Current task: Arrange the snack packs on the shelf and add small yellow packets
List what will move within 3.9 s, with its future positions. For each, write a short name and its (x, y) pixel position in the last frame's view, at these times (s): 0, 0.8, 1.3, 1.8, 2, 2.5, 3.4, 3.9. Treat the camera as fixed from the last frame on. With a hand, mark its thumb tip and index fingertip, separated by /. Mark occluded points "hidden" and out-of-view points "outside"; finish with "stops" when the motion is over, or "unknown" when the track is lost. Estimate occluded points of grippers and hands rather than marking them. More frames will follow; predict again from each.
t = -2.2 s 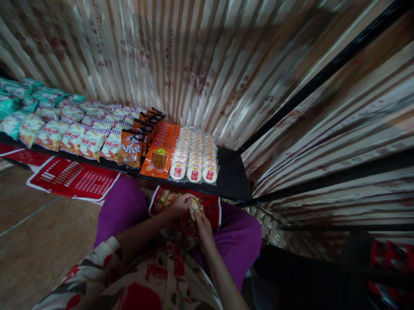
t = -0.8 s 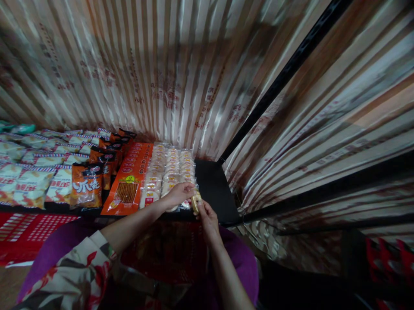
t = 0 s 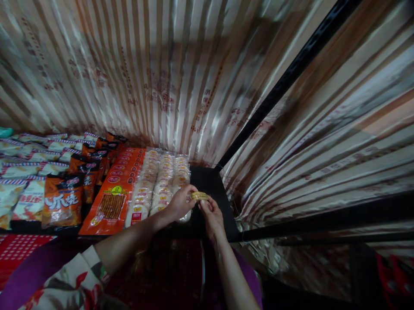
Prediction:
small yellow snack packet: (199, 196) (205, 192) (204, 184) (202, 171) (199, 167) (194, 162) stops
left hand: (194, 201)/(197, 195) (198, 205)/(205, 206) (199, 198)/(206, 197) (200, 190)/(203, 179) (202, 184)/(201, 175) (200, 179)/(198, 172) (197, 179)/(197, 177) (199, 182)/(200, 179)
right hand: (202, 201)/(206, 197) (211, 193)/(207, 189) (205, 187)/(207, 182) (202, 174)/(206, 171) (200, 169)/(203, 168) (195, 164)/(198, 163) (194, 164)/(196, 165) (203, 166)/(203, 167)

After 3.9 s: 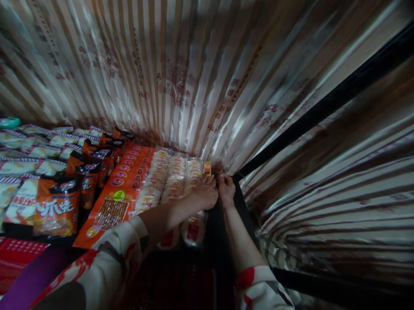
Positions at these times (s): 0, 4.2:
left hand: (214, 195)/(215, 189) (157, 283)/(165, 278)
right hand: (221, 175)/(220, 175) (159, 279)/(157, 269)

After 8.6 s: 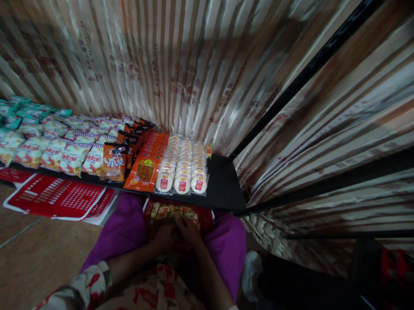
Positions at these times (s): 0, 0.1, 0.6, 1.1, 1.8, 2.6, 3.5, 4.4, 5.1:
small yellow snack packet: hidden hidden (201, 198) (204, 187) (209, 181) (214, 179) (215, 183) (210, 184) (218, 174)
left hand: (173, 234)/(178, 232) (177, 227)/(182, 224) (201, 205)/(203, 205) (207, 187)/(205, 193) (207, 178)/(208, 182) (213, 177)/(214, 180) (217, 178)/(215, 177) unknown
right hand: (176, 218)/(176, 225) (181, 215)/(179, 222) (206, 197)/(200, 195) (208, 190)/(206, 186) (211, 184)/(212, 182) (216, 183)/(218, 180) (220, 185)/(218, 181) (212, 186)/(213, 184) (219, 174)/(221, 173)

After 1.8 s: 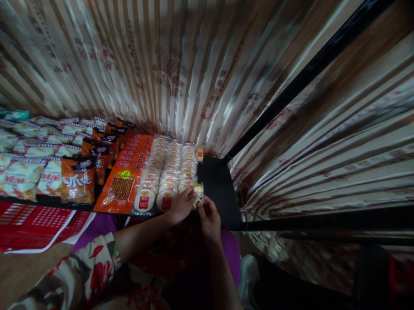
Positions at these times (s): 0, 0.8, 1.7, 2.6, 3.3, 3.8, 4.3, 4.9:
small yellow snack packet: (198, 194) (205, 191) (204, 200) (199, 199) (210, 182) (214, 172) (213, 161) (211, 154)
left hand: (195, 193)/(197, 196) (201, 193)/(203, 195) (202, 203)/(202, 196) unknown
right hand: (199, 203)/(200, 197) (205, 199)/(208, 194) (209, 204)/(206, 199) (200, 206)/(201, 202) (209, 186)/(212, 182) (212, 176)/(215, 176) (214, 168)/(215, 165) (210, 160)/(212, 158)

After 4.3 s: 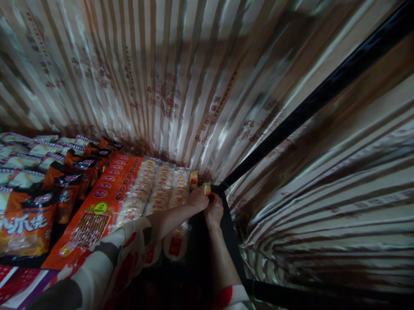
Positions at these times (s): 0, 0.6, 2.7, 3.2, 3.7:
small yellow snack packet: (207, 189) (205, 181) (200, 180) stops
right hand: (207, 198)/(209, 195) (204, 188)/(206, 185) unknown

